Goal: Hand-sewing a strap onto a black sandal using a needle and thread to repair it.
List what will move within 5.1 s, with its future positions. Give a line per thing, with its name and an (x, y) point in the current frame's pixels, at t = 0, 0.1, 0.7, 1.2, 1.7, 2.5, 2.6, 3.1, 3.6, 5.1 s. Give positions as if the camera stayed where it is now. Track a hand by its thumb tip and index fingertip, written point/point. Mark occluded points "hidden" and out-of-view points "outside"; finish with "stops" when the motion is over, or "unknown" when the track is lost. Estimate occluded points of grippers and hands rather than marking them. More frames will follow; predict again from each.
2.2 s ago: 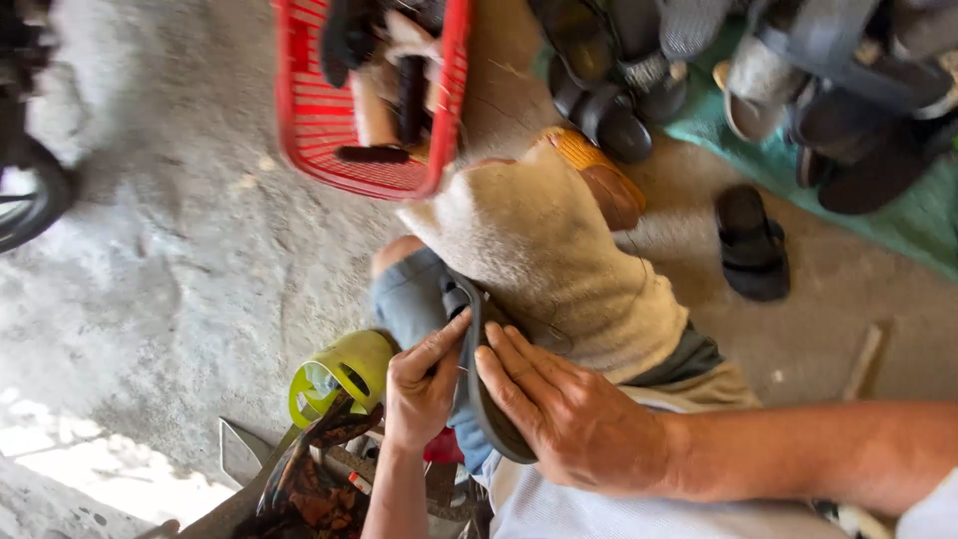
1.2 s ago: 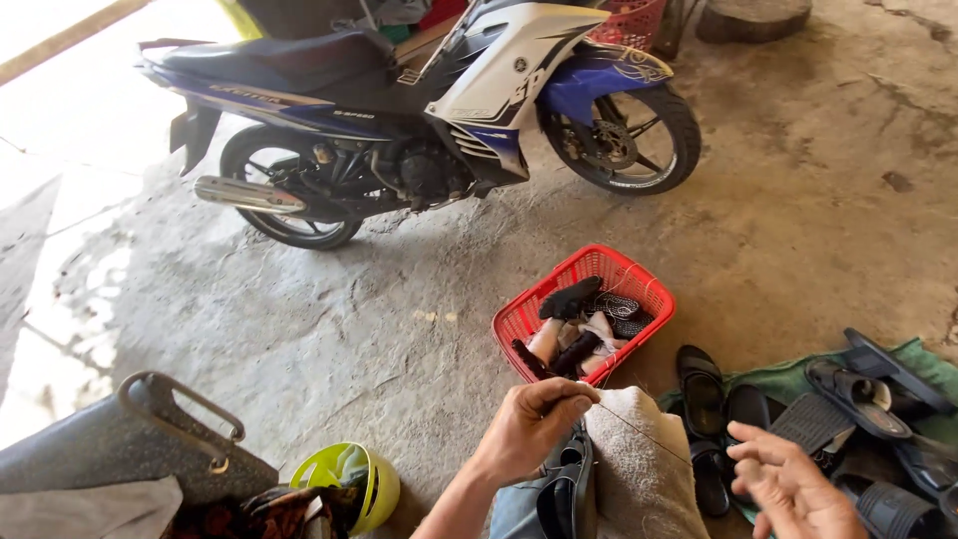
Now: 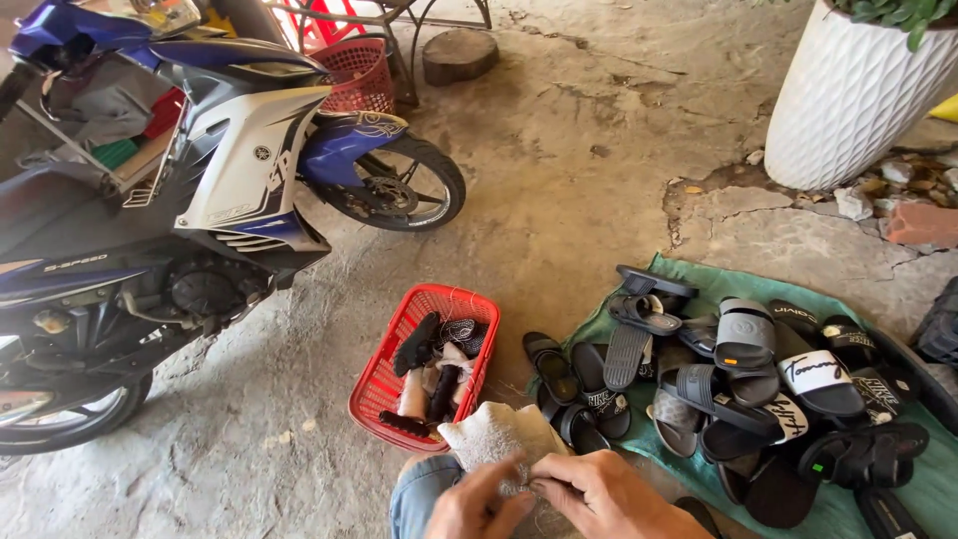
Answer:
black two-strap sandal: hidden hidden hidden (457, 499) (477, 521) outside outside outside outside outside
sewing awl needle with wooden handle: hidden hidden hidden hidden hidden (455, 522) (458, 521) (462, 515) (462, 531) outside
thin dark sewing thread: (527, 482) (529, 482) (538, 482) (528, 479) (518, 477) (493, 453) (483, 454) (494, 443) (482, 440) (438, 489)
left hand: (517, 490)/(514, 463) (517, 489)/(520, 483) (505, 493)/(498, 450) (456, 477)/(460, 478) (484, 481)/(483, 486) (451, 533)/(450, 527) (455, 528)/(457, 529) (461, 514)/(463, 520) (465, 532)/outside outside/(459, 518)
right hand: (538, 486)/(536, 485) (547, 478)/(543, 480) (559, 488)/(549, 483) (628, 438)/(619, 420) (525, 476)/(517, 484) (537, 473)/(522, 471) (519, 492)/(503, 488) (501, 517)/(483, 499) (493, 509)/(476, 506) outside/(487, 511)

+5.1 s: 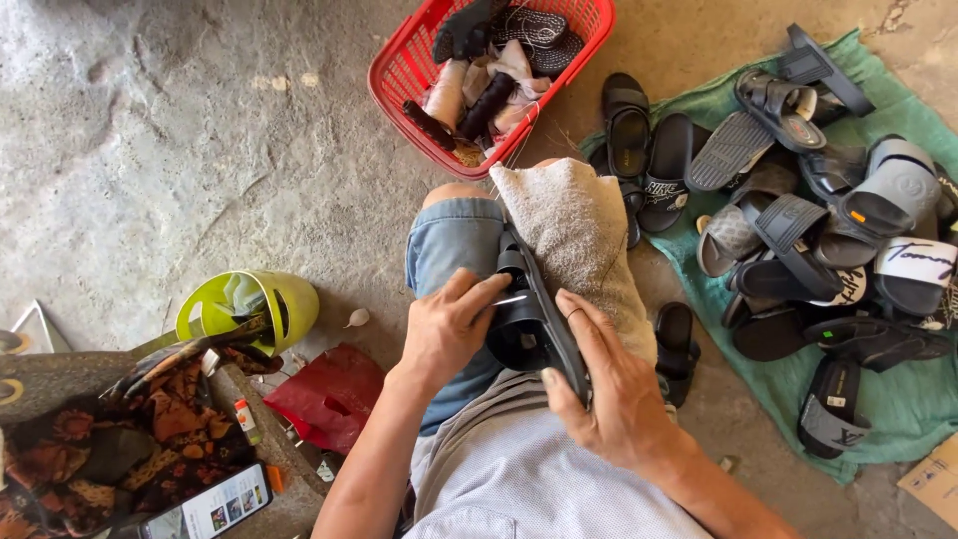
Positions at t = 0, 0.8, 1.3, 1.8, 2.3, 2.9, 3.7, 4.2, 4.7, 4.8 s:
black two-strap sandal: (536, 317) (530, 303) (532, 306) (522, 300) (558, 296) (527, 295) (527, 295) (528, 287) (545, 302) (543, 303)
sewing awl needle with wooden handle: (503, 301) (448, 356) (492, 290) (486, 293) (523, 288) (508, 288) (488, 289) (499, 317) (529, 336) (532, 335)
thin dark sewing thread: (576, 311) (632, 258) (656, 290) (623, 274) (623, 274) (479, 285) (581, 284) (587, 287) (460, 289) (461, 289)
left hand: (490, 300)/(504, 278) (441, 370)/(408, 408) (489, 282)/(460, 310) (493, 295)/(465, 300) (534, 288)/(509, 282) (397, 343)/(391, 374) (471, 287)/(476, 268) (500, 301)/(508, 288) (527, 312)/(533, 296) (528, 311)/(533, 296)
right hand: (547, 373)/(558, 301) (543, 352)/(559, 278) (796, 286)/(807, 351) (560, 367)/(541, 304) (584, 348)/(591, 306) (558, 352)/(558, 309) (607, 278)/(602, 302) (577, 372)/(575, 275) (583, 402)/(637, 377) (583, 401)/(639, 384)

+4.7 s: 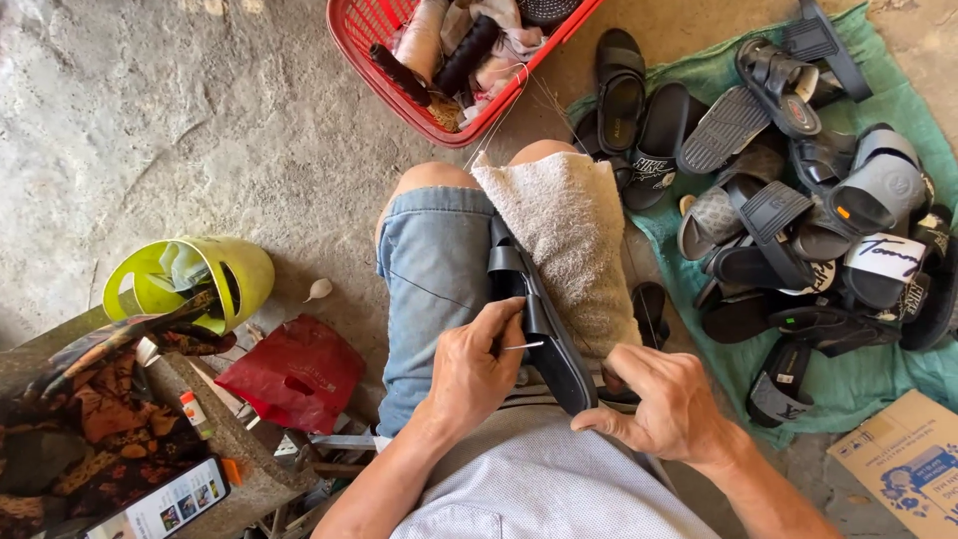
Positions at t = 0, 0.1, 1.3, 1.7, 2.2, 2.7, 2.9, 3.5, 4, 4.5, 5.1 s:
black two-strap sandal: (539, 317) (537, 318) (579, 301) (624, 329) (629, 319) (588, 294) (594, 301) (601, 292) (596, 295) (520, 306) (534, 304)
sewing awl needle with wooden handle: (516, 347) (519, 346) (526, 299) (590, 298) (558, 245) (568, 305) hidden hidden hidden hidden hidden
thin dark sewing thread: (442, 296) (442, 296) (418, 294) stops
left hand: (515, 320)/(522, 301) (516, 319)/(522, 302) (502, 341)/(506, 293) (539, 341)/(570, 298) (522, 299)/(542, 251) (511, 355)/(542, 318) (507, 344)/(543, 300) (521, 327)/(555, 284) (524, 327)/(543, 292) (462, 306)/(473, 310) (491, 293)/(498, 311)
right hand: (575, 428)/(630, 397) (575, 426)/(632, 404) (658, 330)/(634, 322) (721, 371)/(689, 352) (732, 351)/(694, 309) (667, 340)/(640, 282) (666, 346)/(637, 289) (675, 339)/(644, 296) (633, 365)/(628, 298) (551, 369)/(561, 293) (572, 346)/(578, 282)

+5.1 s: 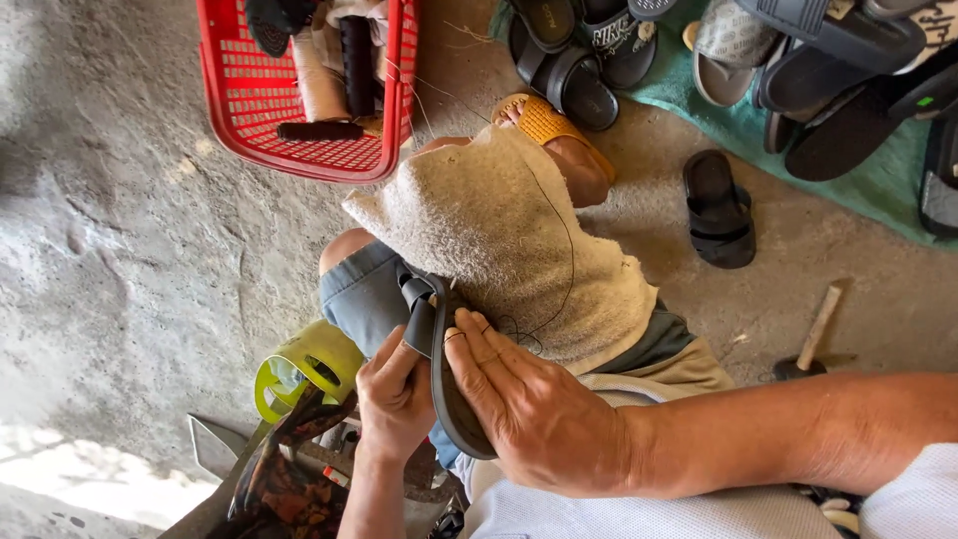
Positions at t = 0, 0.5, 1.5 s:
black two-strap sandal: (445, 359) (432, 380) (429, 400)
thin dark sewing thread: (554, 314) (544, 206) (503, 183)
left hand: (422, 351)/(432, 368) (385, 382)/(374, 377) (333, 300)/(360, 293)
right hand: (485, 397)/(446, 342) (591, 263)/(567, 260) (628, 166)/(604, 120)

